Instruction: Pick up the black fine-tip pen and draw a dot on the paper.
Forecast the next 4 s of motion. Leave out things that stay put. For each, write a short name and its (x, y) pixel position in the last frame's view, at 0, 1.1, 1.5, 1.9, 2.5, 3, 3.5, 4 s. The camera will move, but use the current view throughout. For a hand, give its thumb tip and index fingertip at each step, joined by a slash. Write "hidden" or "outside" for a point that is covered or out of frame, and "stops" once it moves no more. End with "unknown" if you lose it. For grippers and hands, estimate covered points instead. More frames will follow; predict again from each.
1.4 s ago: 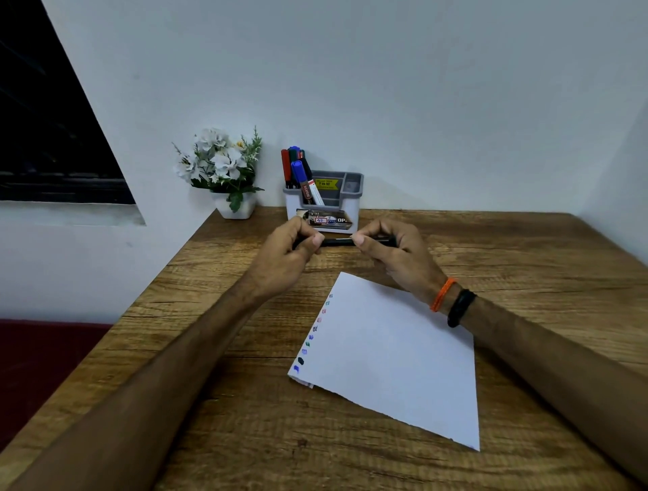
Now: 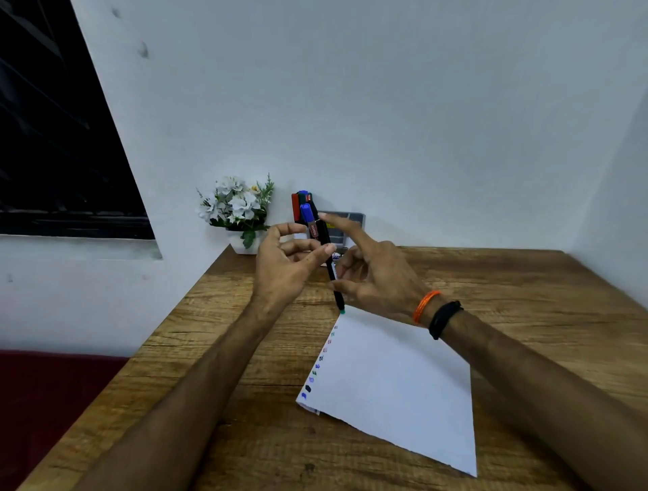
black fine-tip pen: (330, 266) (310, 158) (301, 172) (300, 186) (301, 189) (301, 193) hidden hidden
left hand: (331, 247)/(304, 226) (328, 287)/(318, 273) (328, 287)/(317, 273) (328, 287)/(317, 273) (328, 288)/(317, 274) (328, 287)/(317, 273) (328, 288)/(317, 275) (345, 313)/(330, 302)
right hand: (331, 284)/(324, 211) (306, 162)/(316, 115) (299, 180)/(302, 137) (306, 186)/(301, 174) (304, 182)/(300, 179) (311, 192)/(302, 188) (327, 200)/(322, 191) (369, 293)/(356, 289)

